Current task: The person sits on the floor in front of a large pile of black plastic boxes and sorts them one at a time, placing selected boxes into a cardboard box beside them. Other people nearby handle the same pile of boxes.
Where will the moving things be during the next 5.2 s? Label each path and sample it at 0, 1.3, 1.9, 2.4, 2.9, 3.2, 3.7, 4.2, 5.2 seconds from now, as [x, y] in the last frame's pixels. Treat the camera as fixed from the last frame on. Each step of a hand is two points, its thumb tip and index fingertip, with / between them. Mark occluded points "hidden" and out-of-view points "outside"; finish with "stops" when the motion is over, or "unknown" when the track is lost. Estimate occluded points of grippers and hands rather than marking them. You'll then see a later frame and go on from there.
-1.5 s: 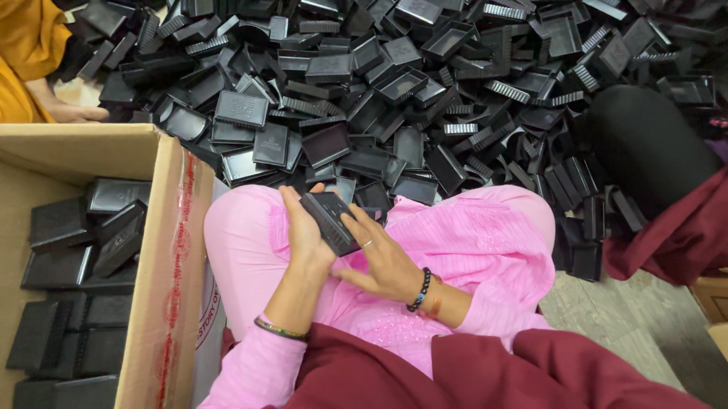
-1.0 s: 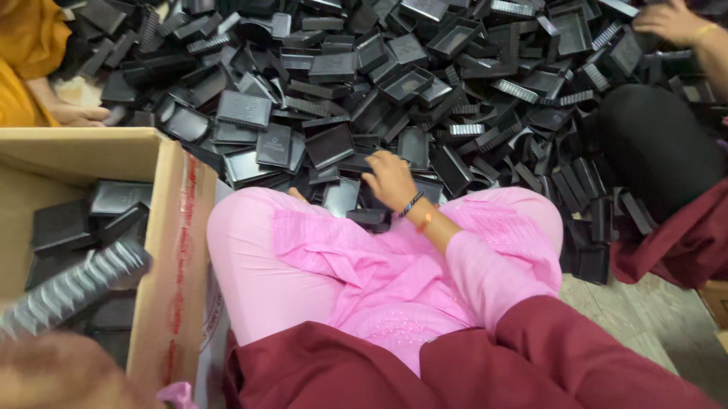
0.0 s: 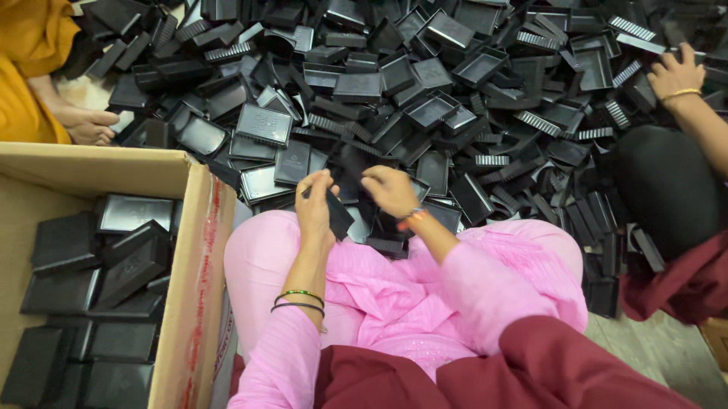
black plastic box tray: [337, 214] [353, 236] [162, 298] hidden hidden hidden hidden hidden hidden
black plastic box lid: [354, 172] [360, 230] [158, 290] [60, 317] stops
black plastic box tray: hidden hidden [348, 221] [340, 205] [352, 223] [354, 235] [338, 236] [114, 270] hidden
black ribbed box lid: hidden hidden hidden hidden [362, 169] [357, 202] [345, 231] [113, 258] hidden
black plastic box tray: hidden hidden hidden hidden hidden hidden hidden [372, 237] [351, 237]
left hand: [325, 173]/[321, 173] [316, 187]/[354, 182] [123, 287]/[110, 278] [331, 178]/[325, 187] [344, 179]/[337, 182] [328, 180]/[366, 189] [300, 193]/[340, 193] [57, 287]/[52, 288] [347, 194]/[346, 191]
right hand: [365, 181]/[365, 175] [364, 258]/[368, 222] [347, 227]/[346, 209] [351, 227]/[354, 223] [376, 187]/[380, 174] [366, 223]/[376, 206] [351, 273]/[362, 225] [376, 247]/[379, 221] [402, 188]/[407, 178]

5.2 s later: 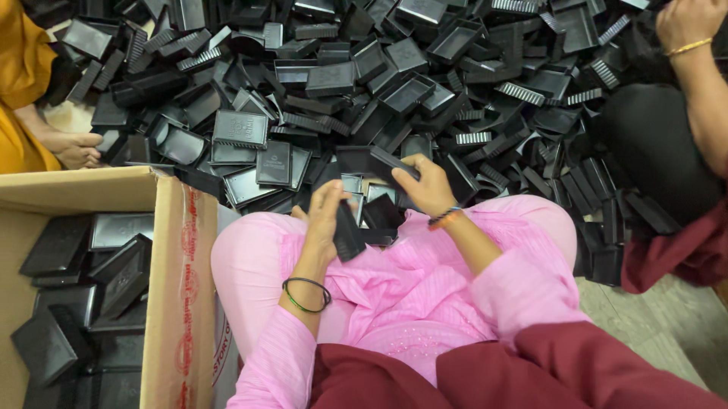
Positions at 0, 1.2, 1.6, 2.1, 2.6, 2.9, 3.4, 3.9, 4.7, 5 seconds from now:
black plastic box tray: [347, 232] [342, 230] [348, 222] [236, 245] hidden hidden hidden hidden hidden hidden
black plastic box lid: [392, 168] [339, 221] [346, 215] [236, 238] hidden hidden hidden hidden hidden hidden
black plastic box tray: hidden hidden hidden hidden [376, 212] [332, 214] [374, 253] [352, 243] [99, 243] hidden
black plastic box lid: hidden hidden hidden hidden hidden hidden [389, 200] [364, 232] [99, 238] [110, 243]
black plastic box tray: hidden hidden hidden hidden hidden hidden hidden hidden [436, 179] [358, 213]
left hand: [338, 189]/[337, 186] [350, 220]/[335, 203] [359, 230]/[352, 225] [245, 255]/[255, 251] [346, 208]/[374, 220] [335, 201]/[321, 188] [369, 206]/[375, 211] [300, 202]/[346, 192] [76, 260]/[135, 206] [364, 205]/[337, 186]
right hand: [394, 177]/[398, 167] [372, 233]/[357, 223] [375, 227]/[369, 217] [402, 181]/[406, 156] [384, 233]/[384, 214] [453, 150]/[458, 128] [405, 208]/[411, 214] [365, 260]/[368, 218] [430, 189]/[446, 172] [369, 227]/[366, 208]

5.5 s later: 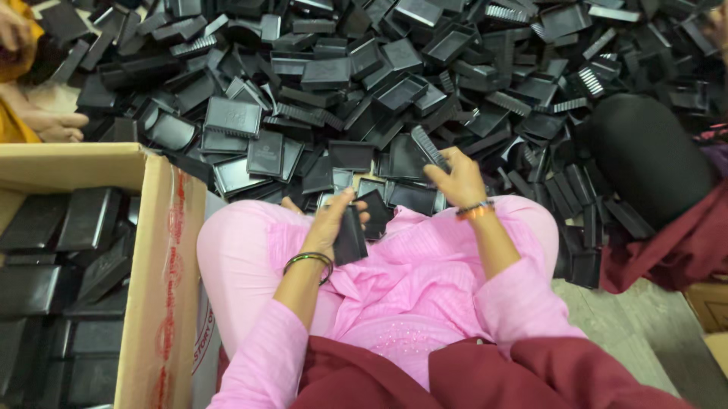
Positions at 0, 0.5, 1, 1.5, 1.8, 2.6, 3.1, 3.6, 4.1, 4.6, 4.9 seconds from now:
black plastic box tray: [348, 236] [337, 231] [338, 233] [346, 229] [351, 232] [341, 230] [334, 241] [322, 241] [333, 238] [333, 238] [333, 248]
black ribbed box lid: [430, 149] [353, 203] [343, 229] [358, 220] [357, 228] [345, 227] [341, 229] [328, 237] [337, 228] [338, 234] [357, 226]
left hand: [349, 195]/[353, 201] [301, 190]/[336, 184] [294, 190]/[333, 201] [327, 182]/[359, 189] [324, 190]/[353, 197] [300, 189]/[333, 193] [294, 191]/[337, 191] [282, 188]/[325, 194] [293, 191]/[316, 201] [306, 204]/[345, 208] [307, 209]/[338, 209]
right hand: [424, 172]/[431, 158] [351, 227]/[359, 191] [344, 267]/[351, 220] [360, 249]/[365, 206] [352, 258]/[357, 212] [345, 258]/[347, 213] [343, 263]/[347, 218] [329, 282]/[340, 224] [347, 265]/[355, 244] [344, 258]/[350, 217] [356, 260]/[372, 208]

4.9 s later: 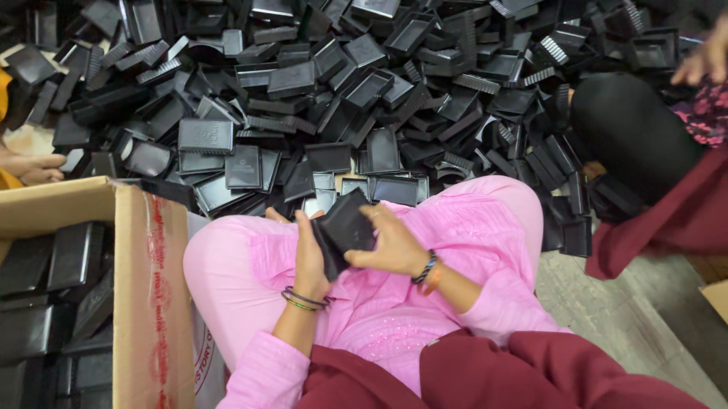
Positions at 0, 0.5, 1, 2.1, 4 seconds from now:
black plastic box tray: [328, 250] [337, 235] [342, 237] [336, 235] hidden
black ribbed box lid: [347, 225] [350, 248] [367, 212] [341, 231] hidden
left hand: [297, 215]/[328, 211] [315, 211]/[328, 200] [302, 213]/[333, 198] [301, 206]/[333, 195] [59, 298]/[23, 308]
right hand: [350, 259]/[360, 206] [355, 252]/[349, 215] [359, 228]/[370, 183] [340, 264]/[346, 217] [421, 131]/[421, 125]

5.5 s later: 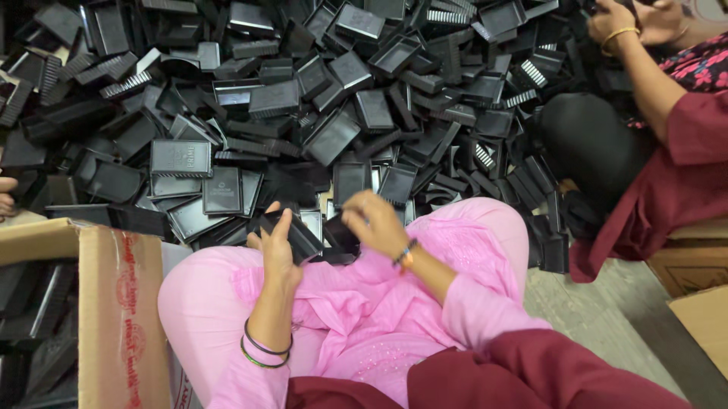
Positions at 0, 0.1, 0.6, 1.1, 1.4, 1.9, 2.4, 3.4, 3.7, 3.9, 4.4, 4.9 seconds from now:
black plastic box tray: [295, 235] [301, 236] [315, 248] [317, 252] [317, 259] [324, 261] [313, 233] [46, 328] hidden hidden hidden hidden
black plastic box lid: hidden hidden hidden hidden [349, 178] [331, 217] [321, 224] [46, 319] [3, 368] stops
glossy black box half: hidden hidden hidden hidden hidden [348, 265] [366, 275] [366, 275] [366, 275] [366, 275] [366, 275] hidden
black plastic box tray: hidden hidden hidden hidden hidden hidden [341, 187] [339, 188] [312, 195] [292, 232] [266, 230] [318, 253]
left hand: [291, 213]/[282, 205] [291, 211]/[284, 206] [305, 215]/[306, 215] [312, 220]/[314, 217] [316, 223]/[315, 217] [327, 229]/[331, 220] [259, 204]/[299, 187] outside [266, 243]/[246, 224] [280, 207]/[265, 192] [224, 203]/[238, 205] [311, 204]/[325, 208]
right hand: [346, 216]/[346, 209] [347, 176]/[348, 174] [357, 171]/[365, 164] [331, 183]/[353, 165] [354, 186]/[363, 167] [342, 235]/[332, 211] [327, 247]/[327, 214] [341, 207]/[343, 192] [331, 221]/[333, 218] [330, 241]/[327, 237] [289, 213]/[283, 207] [334, 251]/[334, 218]

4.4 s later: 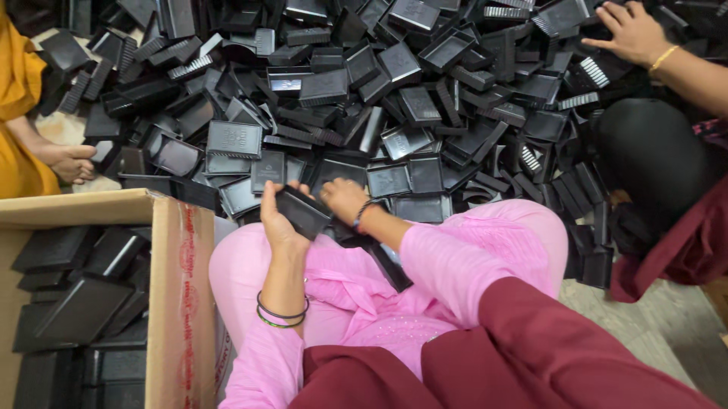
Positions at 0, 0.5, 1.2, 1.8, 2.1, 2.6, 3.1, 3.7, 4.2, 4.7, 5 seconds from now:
black plastic box tray: [303, 212] [349, 240] [346, 232] hidden hidden hidden hidden hidden hidden hidden hidden
black plastic box lid: hidden [361, 211] [344, 217] [191, 278] [83, 320] stops
black plastic box tray: hidden hidden hidden [428, 173] [359, 232] [338, 223] [341, 238] [357, 226] [353, 223] [264, 233] hidden
black plastic box lid: hidden hidden hidden hidden hidden hidden [417, 173] [372, 204] [357, 218] [264, 226] [276, 196]
left hand: [266, 183]/[279, 187] [348, 192]/[360, 197] [340, 204]/[330, 183] [49, 284]/[128, 216] [345, 195]/[371, 209] [323, 193]/[322, 192] [338, 204]/[340, 193] [326, 190]/[351, 186] [354, 196]/[350, 184] [221, 213]/[244, 193] [264, 213]/[306, 201]
right hand: [324, 199]/[319, 192] [366, 240]/[369, 208] [352, 246]/[353, 212] [426, 188]/[425, 180] [371, 255]/[370, 245] [439, 176]/[440, 169] [423, 189]/[429, 182] [367, 227]/[377, 194] [356, 245]/[362, 208] [394, 207]/[404, 180] [400, 205]/[416, 188]

